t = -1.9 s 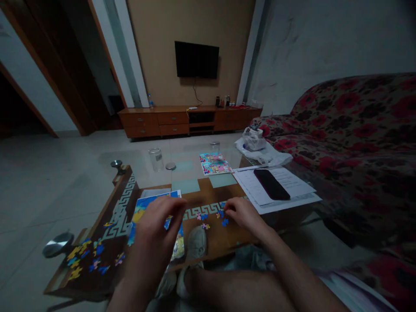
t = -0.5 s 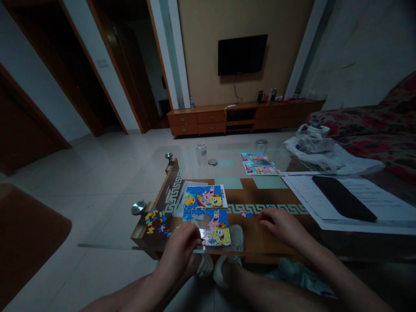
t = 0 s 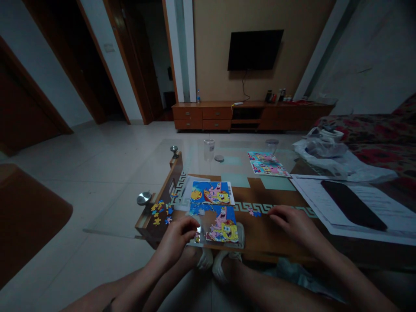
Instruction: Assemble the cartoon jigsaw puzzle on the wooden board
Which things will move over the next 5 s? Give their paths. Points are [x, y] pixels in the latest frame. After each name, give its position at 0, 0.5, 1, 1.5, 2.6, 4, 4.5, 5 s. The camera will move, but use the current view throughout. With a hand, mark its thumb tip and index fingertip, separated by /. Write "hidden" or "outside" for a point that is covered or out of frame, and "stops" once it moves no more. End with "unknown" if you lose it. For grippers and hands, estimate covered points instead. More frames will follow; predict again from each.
pink and yellow puzzle piece: [197, 231] [202, 231] [204, 232] hidden [253, 231] stops
left hand: [195, 233]/[200, 229] [200, 230]/[204, 230] [204, 232]/[205, 234] unknown
right hand: [273, 216]/[269, 218] [274, 215]/[272, 219] [283, 214]/[279, 215] [295, 212]/[290, 212] [280, 220]/[280, 218] [290, 223]/[288, 221] [280, 211]/[278, 207] [276, 210]/[274, 208]

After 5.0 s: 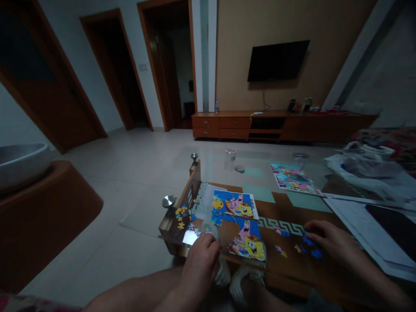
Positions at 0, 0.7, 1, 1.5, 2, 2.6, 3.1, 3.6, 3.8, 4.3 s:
left hand: [214, 256]/[222, 255] [185, 226]/[188, 226] [205, 238]/[208, 232] [186, 227]/[191, 224] [167, 217]/[172, 215] [175, 226]/[178, 223] [176, 227]/[177, 224] [174, 224]/[178, 221] [173, 222]/[177, 222] [175, 223]/[179, 218]
right hand: [308, 233]/[305, 230] [300, 232]/[298, 230] stops

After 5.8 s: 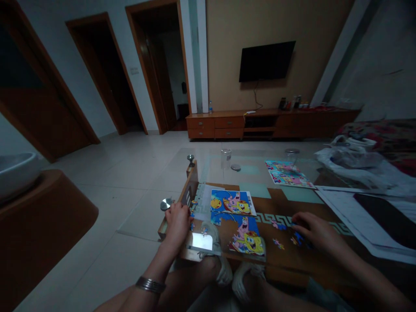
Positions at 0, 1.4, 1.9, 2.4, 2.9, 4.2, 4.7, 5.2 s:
pink puzzle piece: [204, 233] [204, 233] [204, 233] [204, 233] [204, 233] [204, 233] [204, 233] [213, 239]
left hand: [189, 217]/[189, 215] [198, 215]/[202, 217] [195, 215]/[199, 217] [182, 213]/[186, 213] [182, 216]/[191, 211] [188, 211]/[194, 213] [188, 210]/[189, 211] [217, 242]/[218, 245]

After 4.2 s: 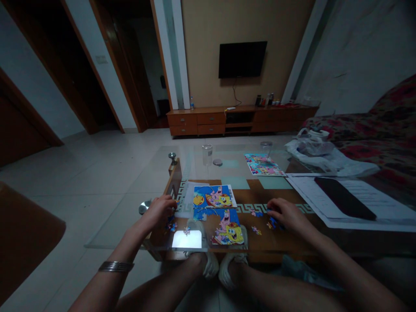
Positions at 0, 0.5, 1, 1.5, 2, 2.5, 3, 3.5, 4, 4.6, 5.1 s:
pink puzzle piece: [187, 231] [187, 231] [196, 236] [206, 240] [208, 239] [209, 238] [209, 239] [209, 239] [210, 240] stops
left hand: [170, 211]/[176, 212] [169, 210]/[171, 211] [200, 238]/[202, 241] [202, 241]/[205, 241] [205, 239]/[206, 242] [206, 241]/[207, 242] [205, 240]/[206, 242] [203, 239]/[206, 241] [204, 239]/[206, 242] [202, 242]/[208, 243] [204, 241]/[209, 244]
right hand: [270, 211]/[269, 210] [270, 211]/[269, 211] [269, 211]/[268, 210] [270, 211]/[269, 210] [270, 211]/[269, 210] [270, 211]/[269, 210] [270, 211]/[269, 210] [271, 209]/[267, 207] [226, 252]/[214, 243] [220, 260]/[215, 247] [218, 259]/[215, 246]

